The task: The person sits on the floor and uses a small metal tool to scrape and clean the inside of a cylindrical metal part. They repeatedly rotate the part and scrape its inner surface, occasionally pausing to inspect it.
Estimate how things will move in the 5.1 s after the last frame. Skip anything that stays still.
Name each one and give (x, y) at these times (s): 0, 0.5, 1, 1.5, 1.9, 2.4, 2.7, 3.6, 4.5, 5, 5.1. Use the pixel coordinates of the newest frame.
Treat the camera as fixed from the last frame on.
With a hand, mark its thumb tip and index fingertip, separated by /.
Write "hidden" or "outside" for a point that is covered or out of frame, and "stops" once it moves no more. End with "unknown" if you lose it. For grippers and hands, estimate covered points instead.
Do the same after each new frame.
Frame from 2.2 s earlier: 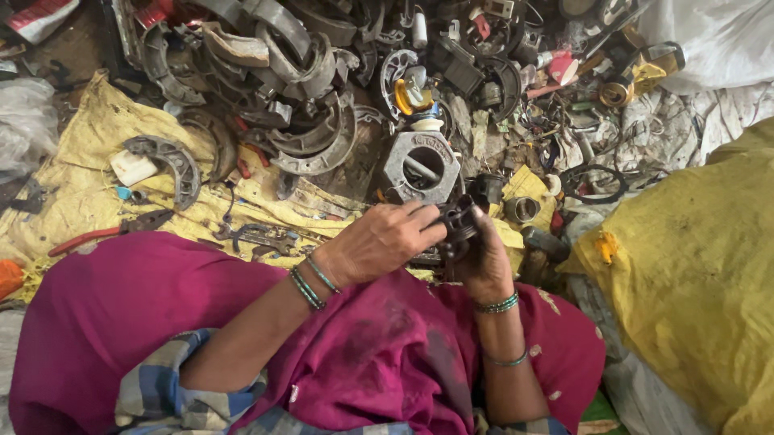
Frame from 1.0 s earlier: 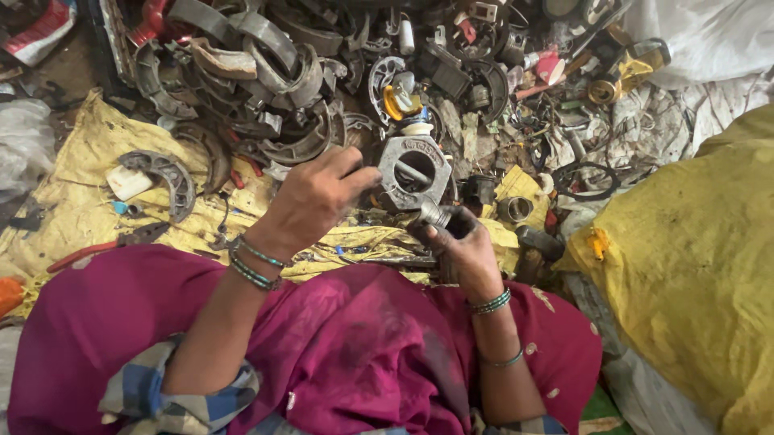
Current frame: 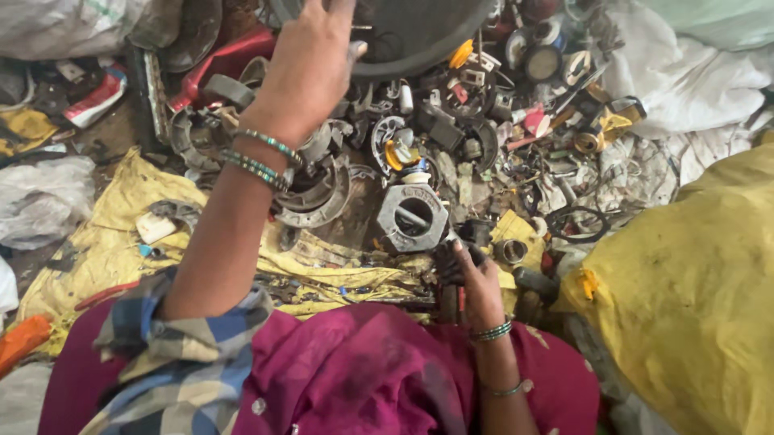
cylindrical metal piston: (460, 257) (438, 252) (431, 252) (435, 252) (431, 262) (418, 247) (414, 246) (438, 252) (478, 218) (492, 227) (433, 253)
left hand: (365, 41)/outside (424, 280)/(442, 232) (410, 262)/(430, 241) (416, 269)/(435, 253) (427, 286)/(436, 242) (422, 262)/(415, 222) (420, 252)/(413, 226) (406, 241)/(395, 227) (400, 227)/(385, 201) stops
right hand: (459, 245)/(449, 246) (458, 241)/(439, 238) (450, 248)/(440, 237) (459, 247)/(443, 241) (453, 248)/(435, 250) (442, 264)/(428, 248) (439, 262)/(426, 244) (459, 240)/(440, 240) (461, 233)/(498, 215) (461, 229)/(498, 211) (422, 245)/(445, 213)

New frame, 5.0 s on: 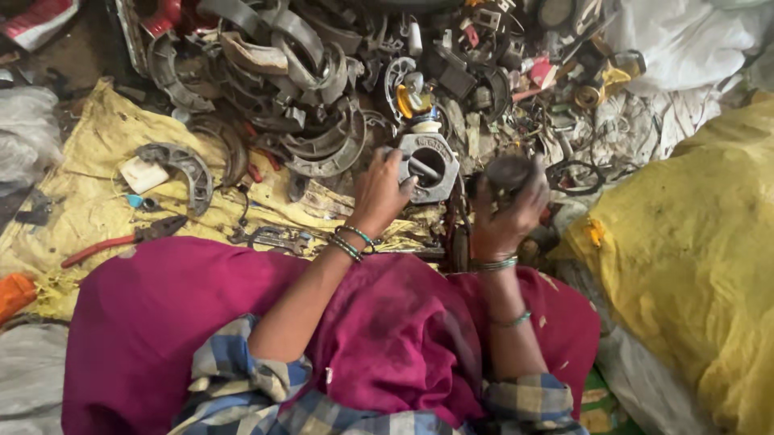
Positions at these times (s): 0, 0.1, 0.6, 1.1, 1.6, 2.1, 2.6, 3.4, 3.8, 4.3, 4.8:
cylindrical metal piston: (508, 176) (445, 203) (471, 181) (459, 190) (453, 207) (455, 208) (449, 203) (449, 204) (447, 204) (447, 204) (441, 199)
left hand: (415, 178)/(400, 154) (419, 178)/(403, 151) (417, 181)/(405, 151) (426, 174)/(419, 146) (446, 222)/(466, 179) (454, 223)/(463, 188) (446, 224)/(453, 175) (448, 222)/(453, 179) (447, 219)/(450, 177) (446, 223)/(450, 176) (451, 213)/(442, 175)
right hand: (477, 178)/(515, 161) (433, 196)/(460, 163) (444, 187)/(473, 152) (464, 191)/(477, 170) (479, 184)/(448, 187) (472, 183)/(445, 196) (482, 180)/(443, 191) (468, 192)/(452, 189) (468, 191)/(445, 193) (463, 189)/(441, 193) (465, 192)/(448, 189)

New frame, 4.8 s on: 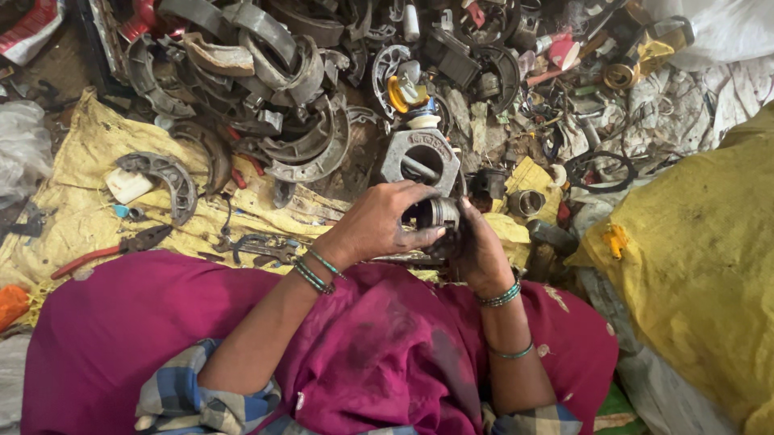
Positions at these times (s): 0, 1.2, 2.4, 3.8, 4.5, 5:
cylindrical metal piston: (437, 215) (438, 228) (466, 194) (482, 166) (445, 215) (437, 213)
left hand: (442, 237)/(435, 190) (429, 234)/(419, 217) (399, 196)/(406, 173) outside (433, 244)/(441, 185) (440, 231)/(439, 188)
right hand: (469, 204)/(449, 200) (452, 212)/(436, 214) (483, 202)/(480, 175) (501, 177)/(492, 171) (474, 201)/(447, 197) (469, 203)/(445, 202)

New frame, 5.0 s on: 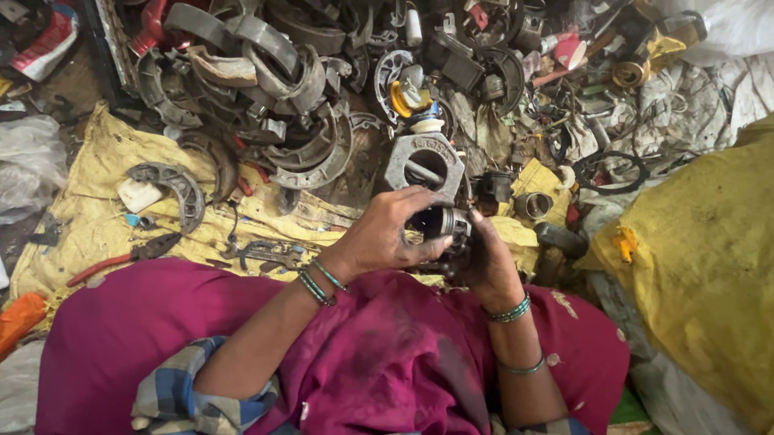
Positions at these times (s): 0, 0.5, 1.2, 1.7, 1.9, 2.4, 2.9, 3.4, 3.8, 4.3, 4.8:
cylindrical metal piston: (446, 225) (443, 223) (440, 239) (435, 243) (434, 243) (453, 220) (475, 220) (497, 219) (480, 230) (511, 216) (482, 214)
left hand: (448, 246)/(447, 201) (445, 234)/(441, 206) (426, 266)/(437, 208) (421, 270)/(433, 206) (420, 268)/(430, 212) (434, 254)/(434, 222) (429, 211)/(406, 210) (430, 257)/(440, 244) (392, 195)/(395, 199) (395, 233)/(401, 223) (433, 29)/outside
right hand: (479, 214)/(455, 213) (473, 221)/(449, 220) (453, 247)/(445, 223) (444, 249)/(439, 225) (445, 247)/(440, 224) (476, 220)/(462, 207) (514, 215)/(483, 204) (526, 204)/(481, 211) (523, 209)/(485, 206) (540, 204)/(497, 206) (516, 203)/(482, 211)

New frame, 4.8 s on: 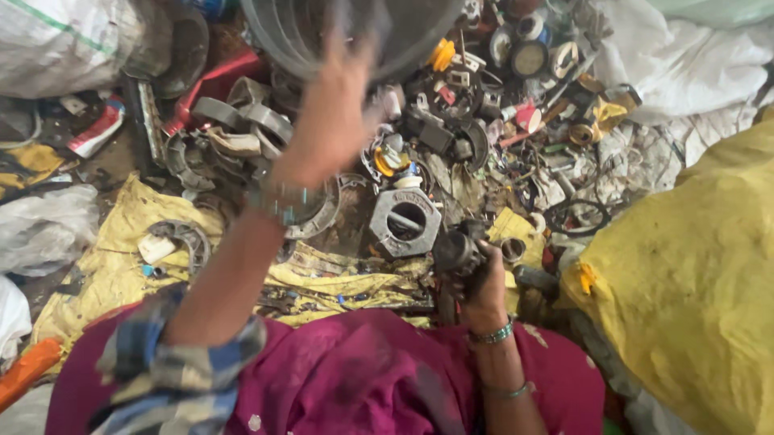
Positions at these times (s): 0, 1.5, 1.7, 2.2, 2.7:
cylindrical metal piston: (455, 253) (411, 254) (413, 255) (415, 260) (426, 260)
left hand: (391, 104)/(373, 29) (409, 270)/(401, 237) (406, 272)/(403, 235) (408, 282)/(406, 241) (399, 272)/(405, 245)
right hand: (484, 241)/(455, 250) (428, 265)/(423, 242) (425, 271)/(425, 244) (451, 257)/(433, 256) (454, 249)/(432, 248)

